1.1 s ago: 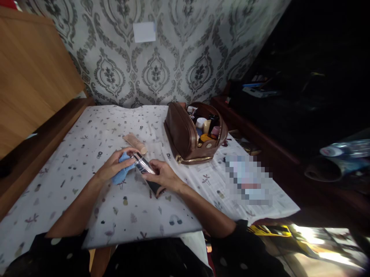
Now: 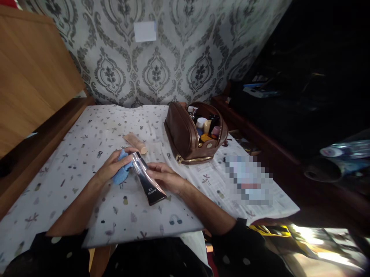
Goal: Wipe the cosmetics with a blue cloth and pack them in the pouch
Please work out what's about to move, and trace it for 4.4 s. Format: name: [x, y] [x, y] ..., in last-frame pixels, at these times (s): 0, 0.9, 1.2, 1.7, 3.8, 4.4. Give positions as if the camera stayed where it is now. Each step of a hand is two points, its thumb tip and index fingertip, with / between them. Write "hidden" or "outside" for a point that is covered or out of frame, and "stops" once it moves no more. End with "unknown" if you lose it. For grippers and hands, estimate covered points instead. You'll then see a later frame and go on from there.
blue cloth: [122, 171] [130, 169] [138, 170] [135, 170] hidden [187, 143]
shiny rose-gold cosmetic tube: [148, 180] [148, 181] [148, 177] [145, 186] [217, 104] hidden
left hand: [134, 155]/[138, 154] [137, 151]/[140, 159] [147, 160]/[144, 150] [139, 152]/[139, 158] unknown
right hand: [146, 172]/[141, 172] [144, 172]/[139, 171] [148, 165]/[145, 161] [146, 172]/[145, 166] [216, 108]/[216, 101] [203, 125]/[192, 121]

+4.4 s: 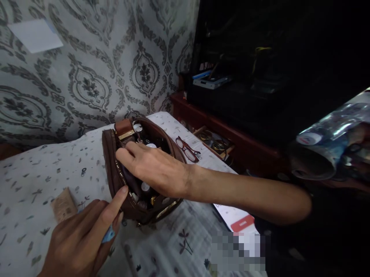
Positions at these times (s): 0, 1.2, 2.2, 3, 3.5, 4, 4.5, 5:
blue cloth: [108, 235] [108, 235] [38, 217] [61, 234] [38, 241] outside outside outside
beige cosmetic tube: [64, 207] [64, 207] [64, 207] [75, 220] [83, 229] [87, 242] [85, 225] [75, 235]
left hand: [113, 216]/[126, 188] [116, 217]/[127, 189] [20, 198]/[38, 189] [68, 230]/[79, 223] [44, 226]/[51, 233] [43, 264]/[64, 239] [48, 237]/[63, 220] [8, 264]/[9, 250]
right hand: [143, 165]/[124, 165] [140, 167]/[127, 162] outside [74, 257]/[75, 237] [62, 274]/[74, 239] outside/[68, 251] [62, 268]/[84, 232] [74, 249]/[93, 218]

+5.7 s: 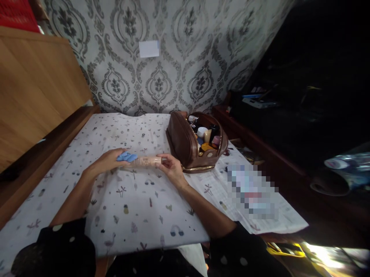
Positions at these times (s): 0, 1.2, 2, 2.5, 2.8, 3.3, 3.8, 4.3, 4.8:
blue cloth: [127, 158] [132, 170] [137, 161] [136, 162] [128, 162] [125, 169] [126, 168] [127, 169] [138, 165]
beige cosmetic tube: [146, 162] [147, 165] [156, 176] [151, 171] [150, 163] [149, 166] [151, 169] [153, 179] [155, 177]
left hand: [131, 161]/[127, 158] [135, 178]/[135, 171] [143, 156]/[144, 147] [140, 151]/[141, 155] [133, 149]/[138, 145] [138, 155]/[138, 154] [136, 155]/[138, 152] [136, 155]/[138, 154] [143, 149]/[141, 157]
right hand: [154, 164]/[157, 158] [156, 163]/[156, 156] [152, 160]/[144, 174] [145, 181]/[150, 173] [148, 175]/[152, 168] [147, 175]/[150, 172] [147, 173]/[148, 164] [153, 169]/[144, 172] [143, 181]/[147, 176]

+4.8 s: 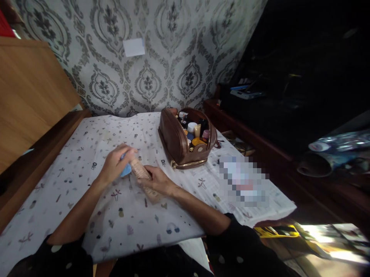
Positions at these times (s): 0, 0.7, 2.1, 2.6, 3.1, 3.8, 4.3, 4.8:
blue cloth: [125, 167] [129, 163] [150, 143] [177, 133] [172, 143] stops
beige cosmetic tube: [143, 177] [149, 175] [166, 157] [216, 116] [189, 116] [184, 122] stops
left hand: [132, 150]/[132, 158] [135, 144]/[138, 150] [162, 119]/[156, 130] [192, 121]/[189, 124] [186, 128]/[182, 134] stops
right hand: [135, 182]/[140, 176] [143, 162]/[140, 168] [177, 174]/[168, 171] [225, 127]/[217, 137] [196, 124]/[194, 124] [197, 133]/[189, 129] [196, 133]/[186, 125] [192, 123]/[189, 126]

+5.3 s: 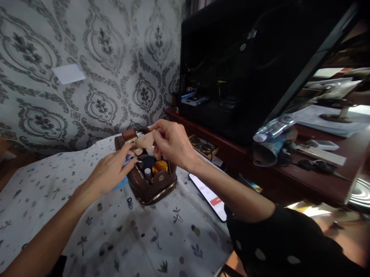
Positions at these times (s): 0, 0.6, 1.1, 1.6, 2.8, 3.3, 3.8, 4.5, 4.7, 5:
blue cloth: [121, 182] [123, 177] [124, 179] [124, 177] [120, 175] [124, 178] [123, 180] [103, 199] [97, 200] [88, 202]
beige cosmetic tube: [145, 142] [140, 145] [141, 152] [141, 155] [139, 153] stops
left hand: [137, 157]/[136, 146] [134, 152]/[133, 136] [132, 153]/[137, 152] [132, 152]/[136, 151] [128, 159]/[120, 142] [126, 159]/[121, 144] [128, 159]/[121, 143] [102, 177]/[102, 175] [102, 190]/[96, 185] [109, 200]/[107, 188]
right hand: [156, 133]/[147, 135] [151, 142]/[144, 142] [149, 155]/[144, 152] [149, 158]/[149, 159] [142, 145]/[152, 136] [133, 160]/[150, 142] [126, 163]/[142, 146] [129, 161]/[141, 151] stops

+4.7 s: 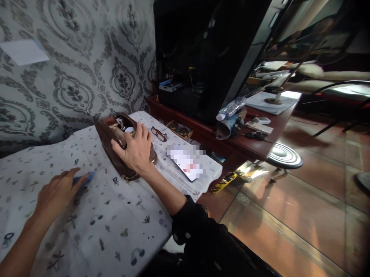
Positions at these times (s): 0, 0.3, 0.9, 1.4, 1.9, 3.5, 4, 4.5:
blue cloth: [84, 179] [75, 182] [76, 183] stops
left hand: [88, 173]/[80, 171] [96, 182]/[93, 174] [95, 182]/[94, 174] [95, 183]/[93, 175] [92, 182]/[89, 173] unknown
right hand: [111, 141]/[124, 134] [112, 141]/[123, 133] [116, 141]/[126, 138] [118, 141]/[128, 137] [118, 141]/[127, 138] [121, 139]/[126, 133] [127, 141]/[125, 134] [127, 133]/[125, 135]

